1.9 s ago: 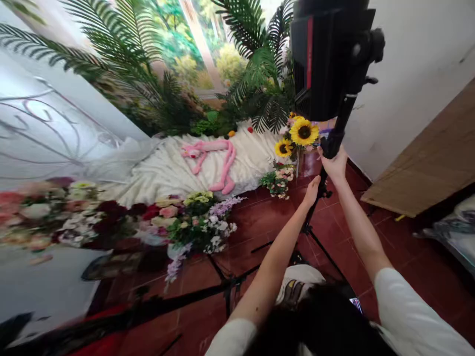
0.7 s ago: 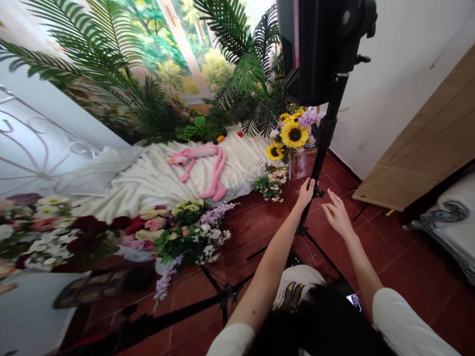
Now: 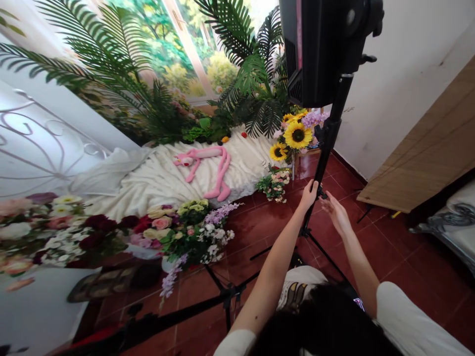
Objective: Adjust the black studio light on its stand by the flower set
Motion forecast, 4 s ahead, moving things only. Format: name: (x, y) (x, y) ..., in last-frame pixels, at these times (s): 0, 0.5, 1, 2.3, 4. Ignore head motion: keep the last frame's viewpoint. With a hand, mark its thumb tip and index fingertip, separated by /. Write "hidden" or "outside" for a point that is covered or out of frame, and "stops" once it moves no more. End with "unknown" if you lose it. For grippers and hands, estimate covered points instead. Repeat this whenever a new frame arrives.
black red-striped studio light on stand: (330, 133) (329, 132) (330, 133) (329, 134) (275, 265)
right hand: (331, 198)/(325, 191) (325, 203)/(318, 198) (330, 197)/(321, 194) (326, 190)/(324, 208) (160, 301)/(184, 300)

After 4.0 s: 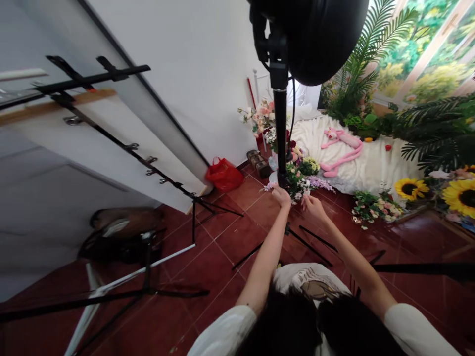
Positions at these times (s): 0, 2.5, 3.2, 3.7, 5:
right hand: (304, 194)/(303, 205) (268, 161)/(275, 169) (295, 198)/(293, 194) (293, 194)/(290, 192) (289, 179)/(289, 181)

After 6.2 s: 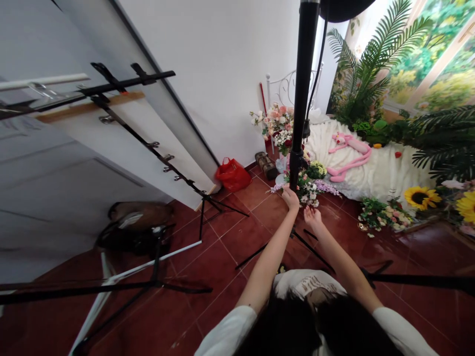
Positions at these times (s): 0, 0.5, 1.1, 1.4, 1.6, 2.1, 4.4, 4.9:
black red-striped studio light on stand: (456, 283) (456, 283) (456, 283) (456, 283) outside outside outside outside
black studio light with round reflector on stand: (301, 99) (283, 104) (308, 199) stops
left hand: (283, 184)/(295, 184) (286, 205)/(286, 199) (375, 242)/(380, 249) (465, 256)/(467, 267) outside outside unknown
right hand: (312, 205)/(312, 205) (355, 233)/(360, 235) (438, 296)/(439, 300) (458, 312)/(461, 317) (474, 306)/outside outside outside outside

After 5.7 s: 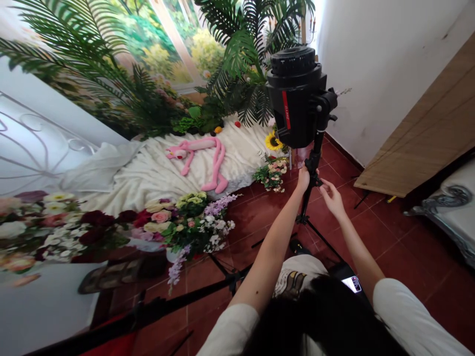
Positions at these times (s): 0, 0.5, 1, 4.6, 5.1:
black red-striped studio light on stand: (318, 141) (318, 141) (319, 141) (293, 208) (293, 208)
black studio light with round reflector on stand: (147, 312) (147, 312) (147, 312) hidden outside
right hand: (321, 187)/(320, 180) (319, 186)/(322, 180) (317, 180)/(322, 188) outside outside

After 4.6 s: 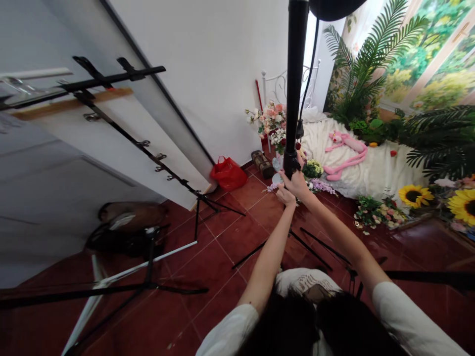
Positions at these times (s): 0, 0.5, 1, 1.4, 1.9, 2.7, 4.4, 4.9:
black studio light with round reflector on stand: (293, 104) (294, 113) (291, 124) (290, 125) (289, 125) (288, 124) (285, 126) (304, 198)
right hand: (277, 171)/(282, 162) (280, 179)/(282, 178) (286, 191)/(288, 178) (300, 202)/(297, 190) (298, 187)/(294, 182) (293, 182)/(295, 182) (350, 212)/(340, 213) (449, 285)/(430, 273)

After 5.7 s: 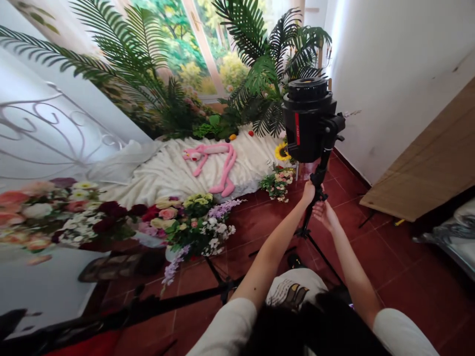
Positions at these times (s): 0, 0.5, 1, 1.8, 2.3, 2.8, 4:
black red-striped studio light on stand: (324, 160) (323, 162) (323, 162) (324, 161) (324, 160) (329, 143) (327, 147)
right hand: (323, 199)/(317, 204) (318, 198)/(318, 201) (325, 195)/(329, 198) (328, 190)/(331, 186) (306, 178)/(316, 172) (308, 166)/(317, 157) (323, 211)/(320, 207)

